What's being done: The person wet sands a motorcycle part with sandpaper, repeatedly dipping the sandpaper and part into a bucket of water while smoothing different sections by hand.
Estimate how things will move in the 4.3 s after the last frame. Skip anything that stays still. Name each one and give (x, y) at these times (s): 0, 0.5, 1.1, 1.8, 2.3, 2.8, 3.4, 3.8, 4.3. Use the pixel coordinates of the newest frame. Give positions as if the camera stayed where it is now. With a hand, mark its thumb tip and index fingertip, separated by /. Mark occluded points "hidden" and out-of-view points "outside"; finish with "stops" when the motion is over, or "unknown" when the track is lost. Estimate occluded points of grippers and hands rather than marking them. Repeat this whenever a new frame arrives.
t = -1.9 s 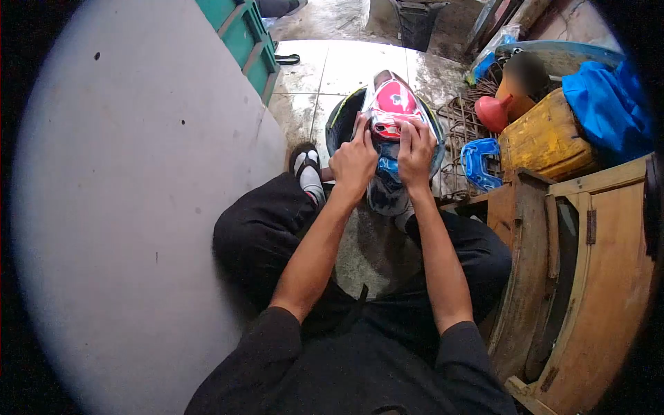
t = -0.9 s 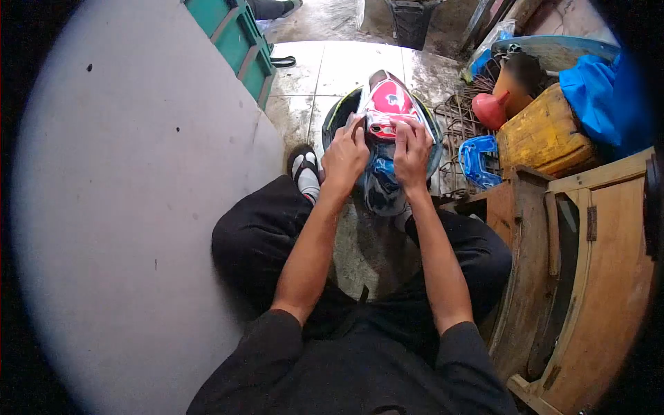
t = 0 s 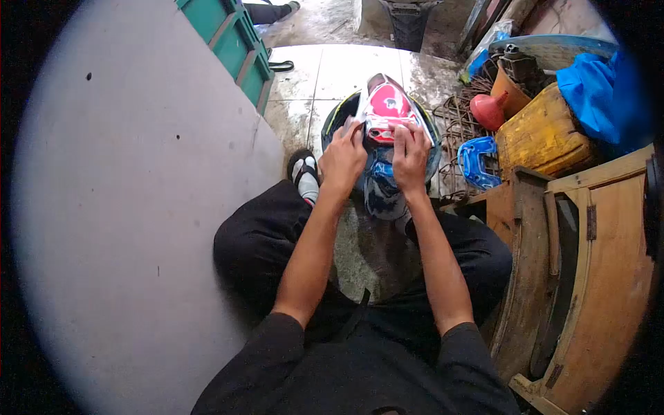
folded reddish-brown sandpaper: (353, 126) (348, 138) (351, 127) (343, 132) (343, 134) (343, 134) (357, 133) (362, 139) (357, 167)
left hand: (358, 132)/(356, 120) (354, 146)/(353, 132) (355, 136)/(353, 125) (346, 133)/(347, 124) (341, 136)/(347, 123) (344, 141)/(346, 123) (365, 143)/(364, 125) (369, 159)/(368, 136) (373, 186)/(361, 165)

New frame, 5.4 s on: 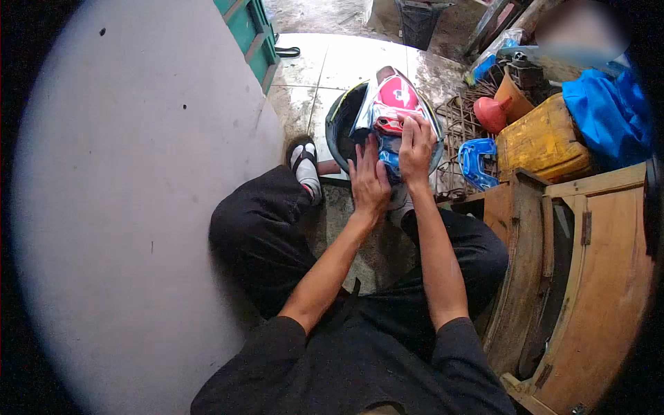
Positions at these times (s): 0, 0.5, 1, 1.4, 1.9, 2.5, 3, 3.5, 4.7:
folded reddish-brown sandpaper: (370, 140) (369, 151) (368, 156) (367, 166) (366, 154) hidden hidden hidden (370, 152)
left hand: (384, 164)/(371, 138) (383, 177)/(369, 152) (384, 179)/(371, 154) (385, 186)/(369, 165) (374, 164)/(366, 150) (375, 141)/(368, 141) (367, 152)/(364, 151) (365, 152)/(365, 146) (386, 176)/(375, 152)

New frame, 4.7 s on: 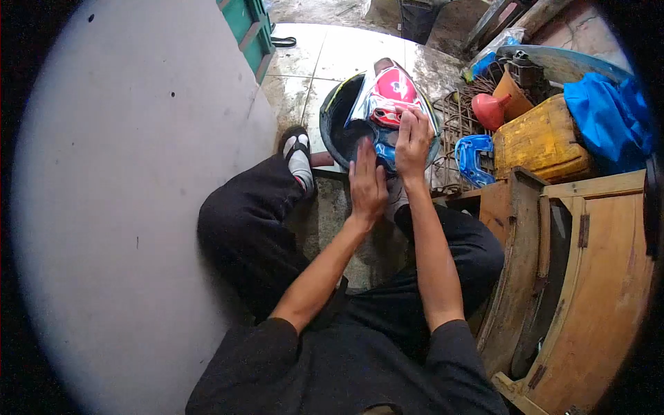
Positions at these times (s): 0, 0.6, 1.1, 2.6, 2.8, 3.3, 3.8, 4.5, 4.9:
folded reddish-brown sandpaper: (365, 144) (377, 165) (362, 186) (361, 151) (362, 191) (361, 188) (365, 186) (373, 146) (368, 159)
left hand: (381, 170)/(371, 145) (389, 190)/(380, 165) (380, 202)/(368, 181) (374, 173)/(361, 150) (374, 209)/(365, 187) (378, 206)/(370, 185) (378, 203)/(370, 181) (389, 171)/(375, 145) (387, 180)/(374, 157)
right hand: (405, 117)/(400, 111) (406, 116)/(399, 110) (404, 117)/(399, 111) (389, 118)/(397, 107) (390, 117)/(397, 106) (390, 116)/(396, 108) (403, 114)/(407, 109) (427, 118)/(404, 111) (422, 119)/(404, 112)

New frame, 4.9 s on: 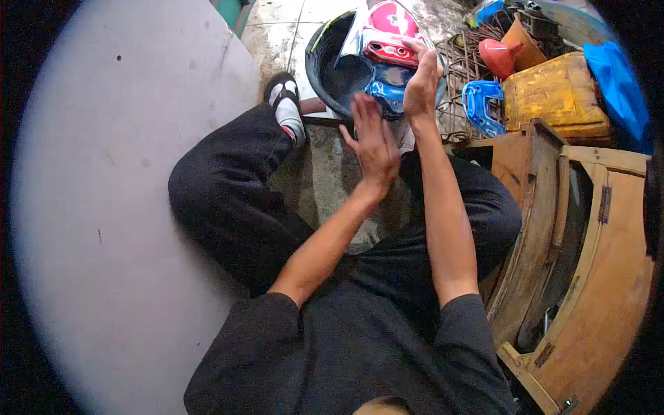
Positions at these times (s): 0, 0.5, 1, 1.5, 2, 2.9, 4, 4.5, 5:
folded reddish-brown sandpaper: (363, 101) (359, 92) (361, 91) (363, 94) (361, 94) (364, 103) (361, 116) (359, 130) (360, 143)
left hand: (387, 124)/(370, 98) (384, 116)/(363, 88) (386, 120)/(365, 87) (396, 128)/(362, 92) (408, 135)/(361, 93) (401, 136)/(365, 100) (383, 138)/(365, 111) (379, 151)/(365, 124) (378, 156)/(366, 129)

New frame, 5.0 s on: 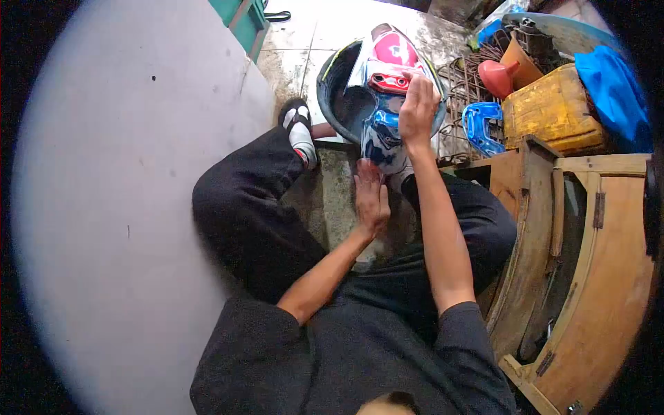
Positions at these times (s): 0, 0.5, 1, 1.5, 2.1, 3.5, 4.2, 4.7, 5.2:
folded reddish-brown sandpaper: (366, 166) (368, 157) (362, 153) (362, 142) (368, 106) (357, 123) stops
left hand: (382, 178)/(371, 153) (384, 178)/(377, 153) (376, 172)/(367, 148) (378, 163)/(367, 139) (382, 131)/(372, 103) (364, 134)/(357, 118) (365, 125)/(365, 125) (361, 124)/(365, 128) (358, 122)/(366, 130)

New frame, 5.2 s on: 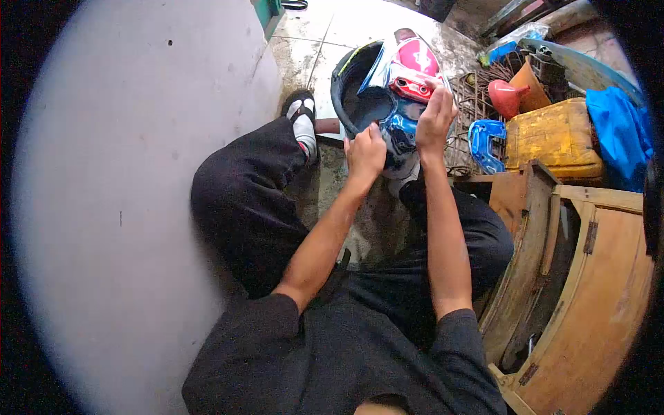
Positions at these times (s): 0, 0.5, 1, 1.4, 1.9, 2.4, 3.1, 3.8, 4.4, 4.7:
folded reddish-brown sandpaper: (373, 126) (373, 124) (373, 126) (377, 125) (373, 125) (373, 127) (372, 139) (370, 142) (367, 150) (367, 150)
left hand: (373, 124)/(378, 132) (371, 122)/(374, 133) (372, 120)/(376, 132) (373, 126)/(378, 135) (372, 123)/(376, 137) (371, 127)/(377, 133) (380, 147)/(372, 133) (373, 142)/(370, 156) (368, 149)/(369, 150) (370, 153)/(367, 155)

